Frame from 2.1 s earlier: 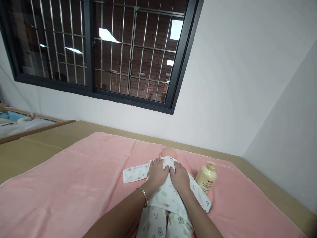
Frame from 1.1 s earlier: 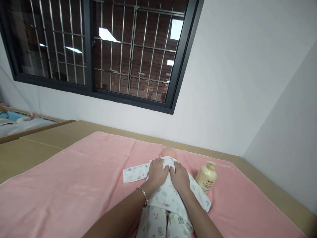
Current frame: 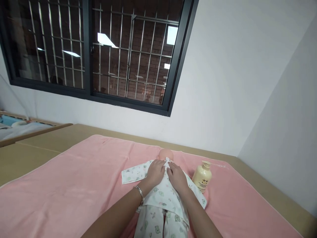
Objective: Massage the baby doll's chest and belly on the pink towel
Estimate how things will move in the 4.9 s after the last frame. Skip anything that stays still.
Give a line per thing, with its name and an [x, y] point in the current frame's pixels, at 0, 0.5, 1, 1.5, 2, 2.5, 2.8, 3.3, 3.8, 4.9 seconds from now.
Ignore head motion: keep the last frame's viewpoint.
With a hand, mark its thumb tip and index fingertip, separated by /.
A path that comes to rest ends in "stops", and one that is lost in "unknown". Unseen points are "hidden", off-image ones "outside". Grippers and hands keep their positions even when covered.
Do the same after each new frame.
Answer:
right hand: [169, 168]/[166, 163] [170, 168]/[168, 161] [169, 168]/[168, 161] [170, 168]/[170, 163] [169, 168]/[170, 167] [170, 168]/[170, 170] [170, 168]/[169, 162] [169, 168]/[169, 162] [169, 168]/[169, 166] [169, 168]/[170, 161]

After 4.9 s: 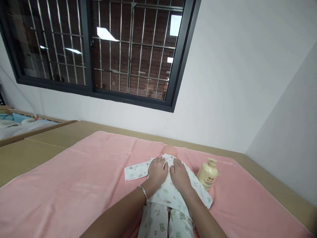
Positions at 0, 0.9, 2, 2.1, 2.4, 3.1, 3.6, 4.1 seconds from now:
right hand: [173, 165]/[174, 158] [173, 165]/[171, 161] [173, 165]/[172, 164] [174, 165]/[173, 165] [173, 164]/[170, 157] [174, 165]/[172, 159] [170, 165]/[166, 159] [168, 164]/[169, 155]

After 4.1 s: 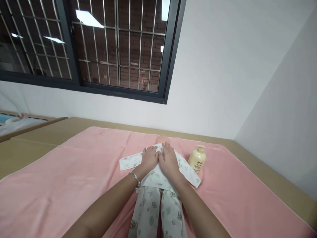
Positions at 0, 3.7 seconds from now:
baby doll in white patterned pajamas: [159, 177] [163, 188]
right hand: [160, 152]/[162, 144] [198, 150]/[193, 146]

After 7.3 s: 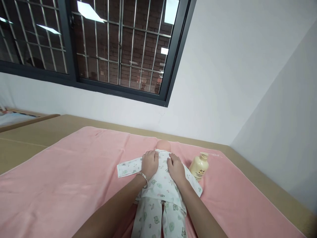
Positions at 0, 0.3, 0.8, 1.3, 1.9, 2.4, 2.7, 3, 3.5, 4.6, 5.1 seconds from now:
left hand: [157, 151]/[158, 154] [158, 154]/[160, 153] [162, 154]/[161, 153] [162, 155]/[160, 155] [163, 155]/[162, 154] [161, 155]/[161, 153] stops

